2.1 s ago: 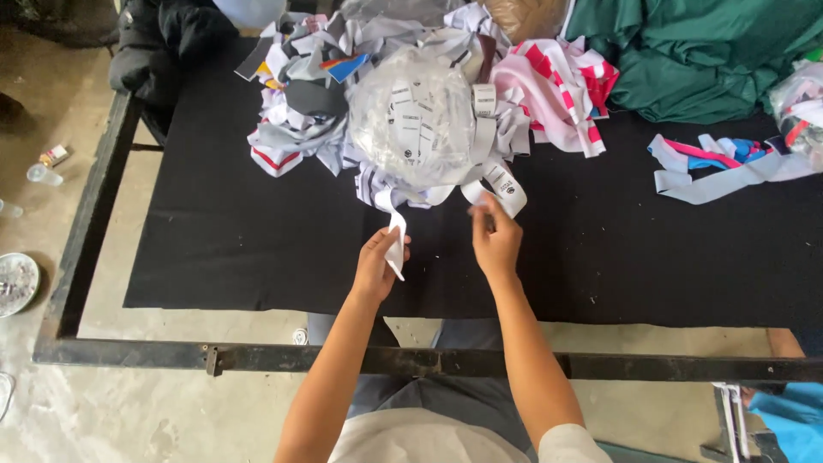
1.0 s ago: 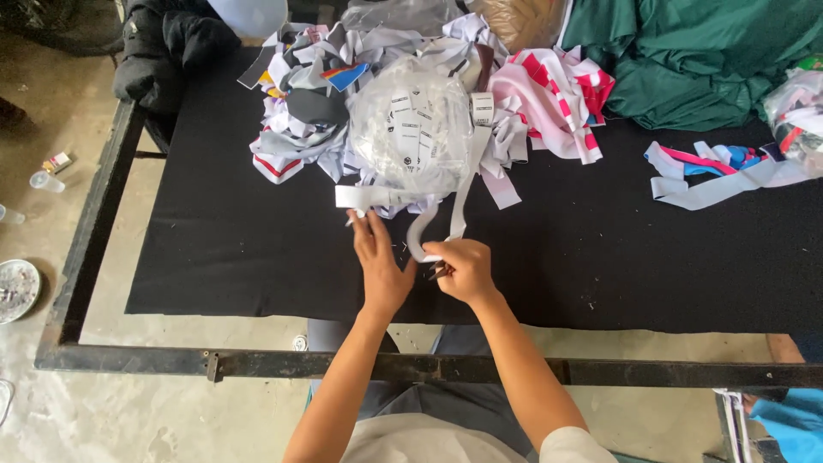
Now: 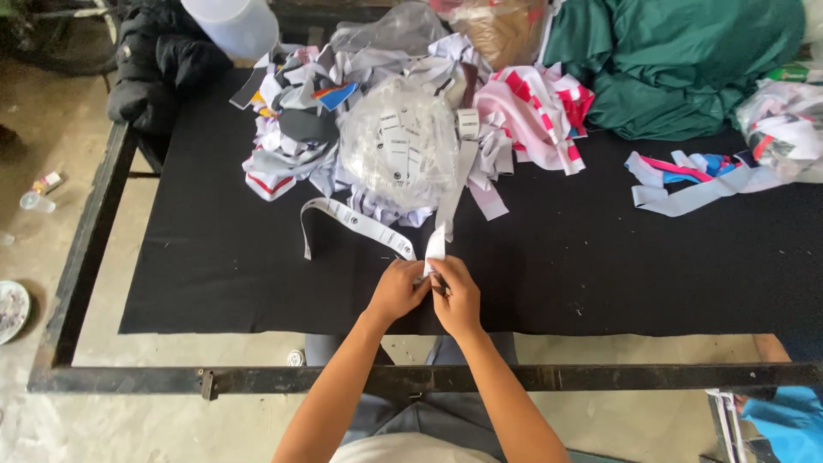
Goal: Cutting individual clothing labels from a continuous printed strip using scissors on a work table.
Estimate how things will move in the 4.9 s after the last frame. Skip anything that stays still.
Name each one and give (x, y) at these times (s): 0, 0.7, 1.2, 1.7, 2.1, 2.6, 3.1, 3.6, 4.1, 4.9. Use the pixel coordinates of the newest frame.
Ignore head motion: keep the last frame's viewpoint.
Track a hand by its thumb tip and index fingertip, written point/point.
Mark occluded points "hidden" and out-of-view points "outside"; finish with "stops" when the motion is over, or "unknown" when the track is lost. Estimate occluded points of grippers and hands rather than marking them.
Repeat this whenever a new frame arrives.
white printed label strip: (435, 247) (445, 256) (428, 260) (430, 258) (471, 251) (444, 237) (436, 241) (439, 241) (466, 241) (475, 243)
small red-handled scissors: (438, 282) (445, 290) (449, 296) (501, 272) (542, 253) (448, 293) (420, 303) (426, 298) (462, 291) (513, 282)
left hand: (434, 278)/(420, 286) (426, 266)/(416, 272) (416, 271)/(411, 278) (420, 275)/(407, 277) (405, 265)/(398, 273) (393, 253)/(394, 263) (381, 257)/(386, 257) (417, 281)/(406, 245) (413, 275)/(410, 281) (394, 264)/(394, 254)
right hand: (431, 275)/(427, 259) (471, 264)/(464, 252) (441, 283)/(443, 259) (446, 268)/(441, 249) (512, 237)/(529, 216) (447, 269)/(442, 250) (415, 298)/(407, 270) (420, 292)/(414, 266) (476, 272)/(487, 243) (505, 266)/(527, 242)

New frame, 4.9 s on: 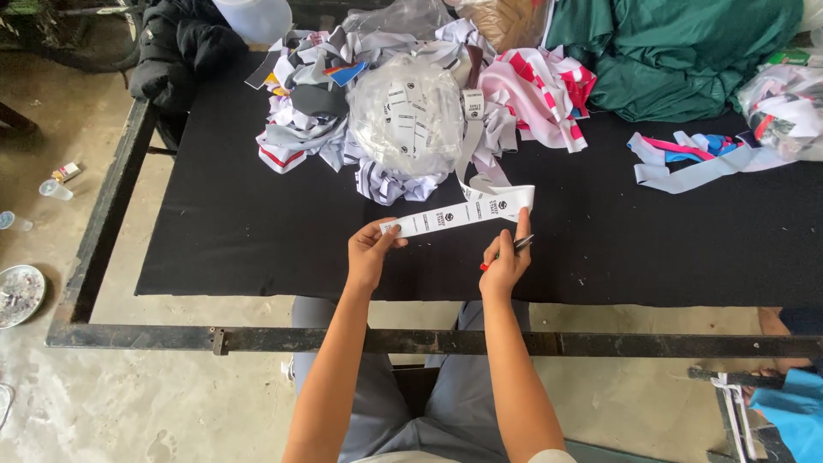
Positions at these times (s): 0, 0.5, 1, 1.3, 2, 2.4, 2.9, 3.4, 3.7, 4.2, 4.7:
white printed label strip: (476, 210) (476, 212) (482, 218) (480, 225) (476, 209) (477, 214) (472, 211) (474, 209) (461, 212) (459, 205) (456, 201)
small red-handled scissors: (513, 248) (517, 251) (522, 248) (524, 248) (512, 245) (506, 243) (498, 244) (496, 244) (475, 247) (452, 259) (428, 272)
left hand: (397, 228)/(398, 220) (393, 231)/(394, 230) (393, 238)/(391, 236) (402, 235)/(396, 232) (438, 259)/(431, 239) (429, 249)/(423, 248) (427, 252)/(422, 252) (426, 249)/(423, 249) (406, 232)/(408, 233) (413, 241)/(412, 220) (408, 238)/(394, 217)
right hand: (506, 233)/(527, 209) (494, 233)/(505, 213) (507, 243)/(513, 243) (503, 235)/(517, 243) (485, 230)/(501, 234) (479, 230)/(494, 232) (470, 235)/(482, 231) (474, 235)/(491, 210) (460, 238)/(472, 218) (419, 265)/(422, 259) (422, 266)/(423, 269)

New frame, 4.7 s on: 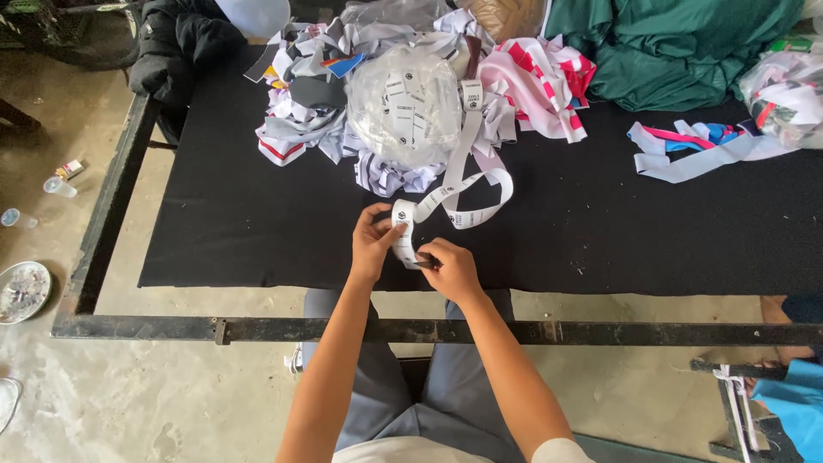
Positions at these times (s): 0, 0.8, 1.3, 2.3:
small red-handled scissors: (426, 261) (453, 227) (442, 227) hidden
left hand: (405, 227)/(392, 207) (411, 235)/(406, 213) (406, 226)/(398, 206) (424, 248)/(427, 229)
right hand: (419, 255)/(421, 257) (454, 230)/(449, 213) (450, 230)/(441, 222) (448, 224)/(454, 251)

